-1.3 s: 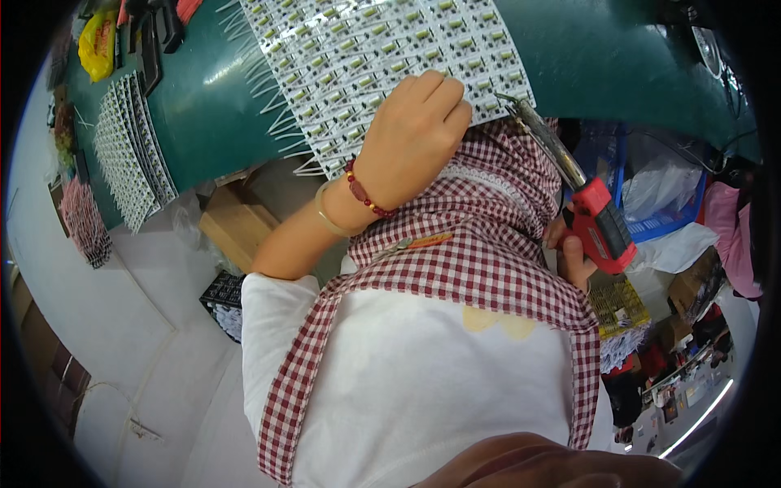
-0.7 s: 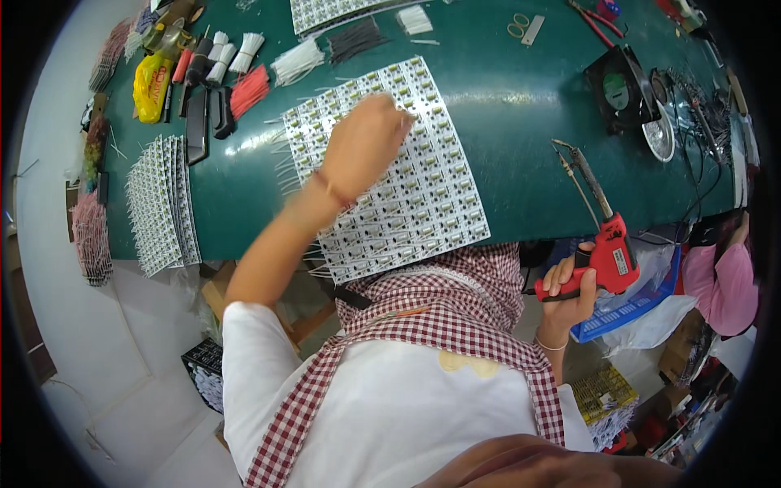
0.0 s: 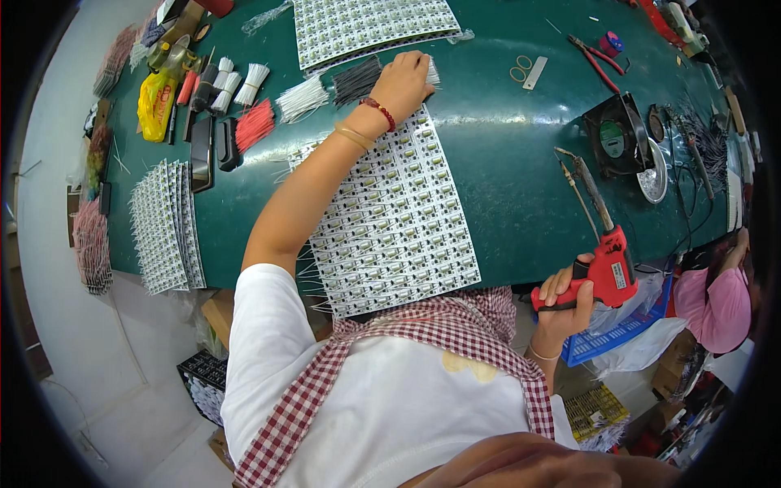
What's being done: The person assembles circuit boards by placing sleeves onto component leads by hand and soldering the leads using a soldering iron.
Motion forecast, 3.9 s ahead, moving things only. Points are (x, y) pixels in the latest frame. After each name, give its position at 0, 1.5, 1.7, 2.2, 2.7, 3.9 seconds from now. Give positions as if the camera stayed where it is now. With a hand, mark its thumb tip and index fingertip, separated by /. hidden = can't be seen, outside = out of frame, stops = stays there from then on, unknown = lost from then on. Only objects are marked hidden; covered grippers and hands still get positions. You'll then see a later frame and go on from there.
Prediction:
red soldering gun: (611, 265) (606, 254) (559, 234) (518, 233) (515, 237) (497, 244)
small bunch of white wires: (432, 72) (494, 152) (501, 240) (483, 251) (485, 255) (467, 256)
left hand: (430, 88)/(427, 57) (488, 151)/(482, 153) (490, 236)/(491, 239) (478, 254)/(476, 252) (476, 258)/(474, 256) (461, 253)/(468, 250)
right hand: (594, 282)/(583, 252) (572, 260)/(579, 239) (516, 253)/(525, 240) (481, 257)/(499, 242) (485, 263)/(505, 238) (473, 263)/(496, 238)

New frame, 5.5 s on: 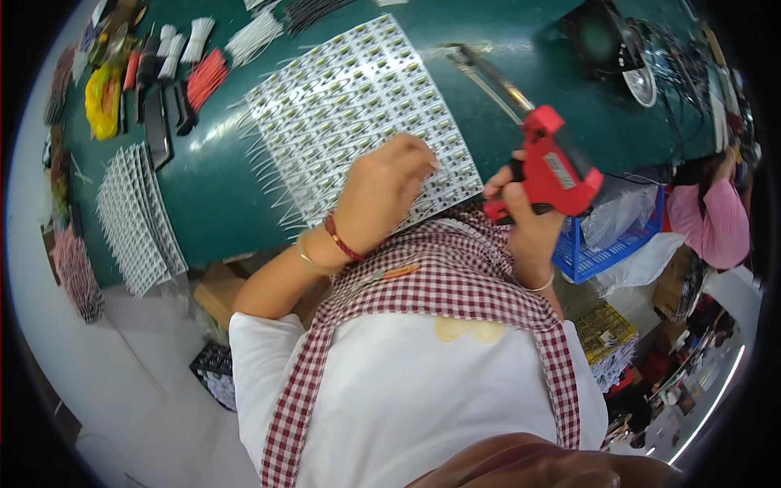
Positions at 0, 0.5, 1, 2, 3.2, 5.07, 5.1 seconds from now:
red soldering gun: (556, 162) (554, 185) (541, 220) (535, 237) (451, 49) stops
left hand: (426, 168)/(434, 160) (380, 162)/(393, 147) (398, 191)/(416, 174) (399, 193)/(419, 177) (327, 46)/(336, 36) (328, 55)/(340, 43) (329, 55)/(340, 43)
right hand: (508, 182)/(515, 153) (527, 206)/(521, 182) (514, 238)/(511, 246) (503, 256)/(503, 247) (431, 79)/(434, 74) (433, 80)/(440, 82) (432, 81)/(440, 86)

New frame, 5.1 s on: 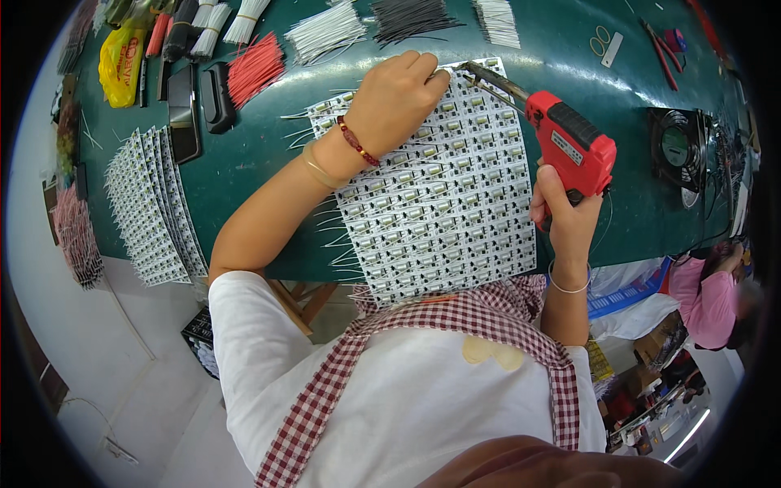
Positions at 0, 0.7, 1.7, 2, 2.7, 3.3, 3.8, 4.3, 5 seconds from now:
red soldering gun: (570, 142) (570, 144) (576, 142) (594, 140) (582, 152) (570, 155) (569, 158) (586, 160) (579, 166)
left hand: (428, 86)/(445, 77) (430, 89)/(446, 78) (431, 89)/(445, 78) (432, 88)/(445, 78) (425, 88)/(444, 82) (417, 83)/(443, 81) (424, 83)/(444, 82) (426, 86)/(443, 83) (434, 106)/(452, 97)
right hand: (539, 165)/(542, 169) (543, 168)/(544, 163) (544, 167)/(543, 156) (568, 164)/(559, 149) (554, 176)/(550, 169) (540, 182)/(543, 188) (537, 186)/(541, 189) (556, 185)/(555, 164) (554, 191)/(551, 175)

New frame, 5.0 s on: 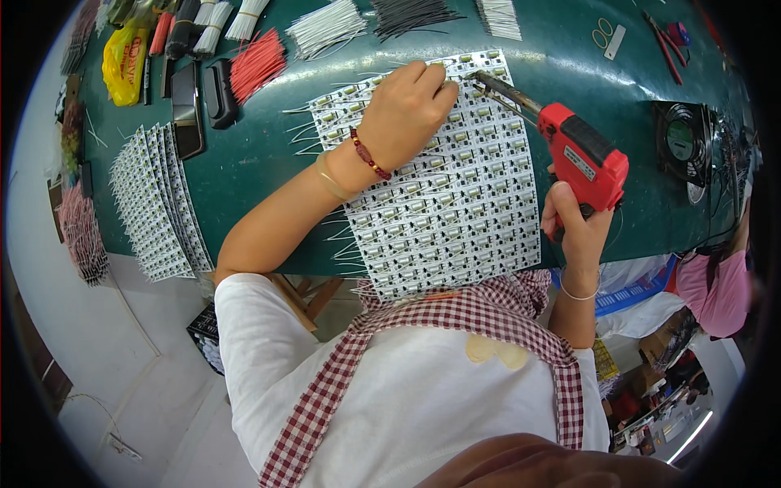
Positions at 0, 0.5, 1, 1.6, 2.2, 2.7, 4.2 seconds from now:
red soldering gun: (582, 156) (572, 155) (572, 156) (576, 160) hidden hidden (597, 180)
right hand: (557, 181)/(555, 166) (542, 183)/(547, 184) stops

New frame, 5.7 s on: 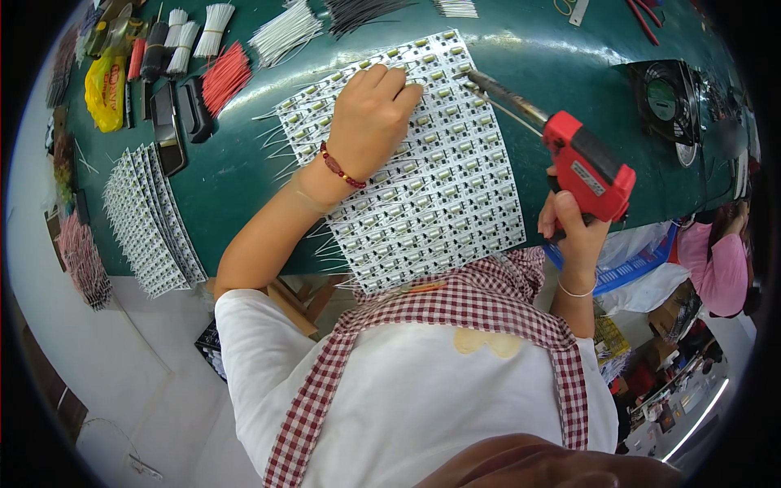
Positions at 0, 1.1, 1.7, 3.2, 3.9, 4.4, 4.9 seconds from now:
red soldering gun: (587, 166) (550, 153) (553, 150) (561, 162) (552, 165) (543, 172) (546, 168)
left hand: (401, 100)/(419, 92) (405, 101)/(417, 93) (405, 101)/(416, 93) (406, 101)/(420, 93) (412, 111)/(418, 97) (412, 111)/(417, 101) unknown
right hand: (561, 188)/(557, 167) (518, 184)/(531, 178) (520, 182)/(533, 168) (532, 189)/(531, 173) (519, 194)/(525, 190) (509, 203)/(520, 198) (515, 198)/(522, 194)

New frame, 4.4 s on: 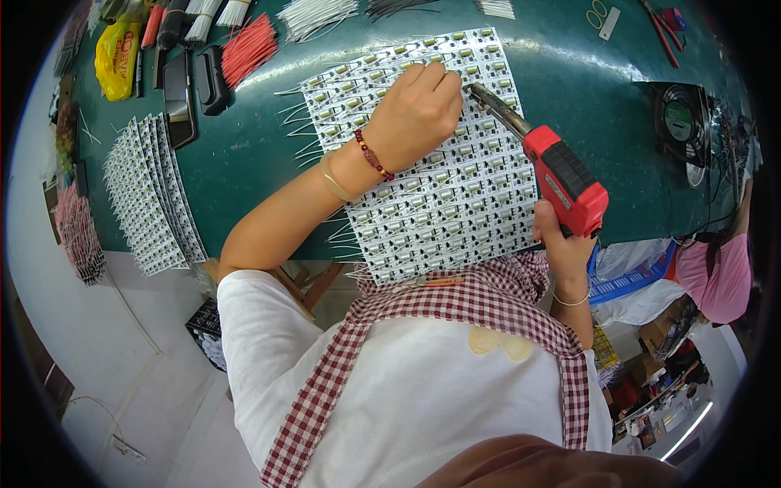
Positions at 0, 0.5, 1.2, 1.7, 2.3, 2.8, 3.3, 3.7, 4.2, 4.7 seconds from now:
red soldering gun: (565, 179) (569, 177) (570, 177) (586, 183) (595, 190) (571, 185) (571, 184) (581, 186) (570, 200) (570, 202)
right hand: (530, 206)/(540, 203) (536, 202)/(543, 199) (535, 202)/(543, 198) (549, 204)/(552, 203) (557, 210)/(561, 205) (536, 210)/(541, 207) (535, 210)/(544, 203) (539, 212)/(550, 200) (544, 221)/(547, 204) (529, 227)/(541, 215)

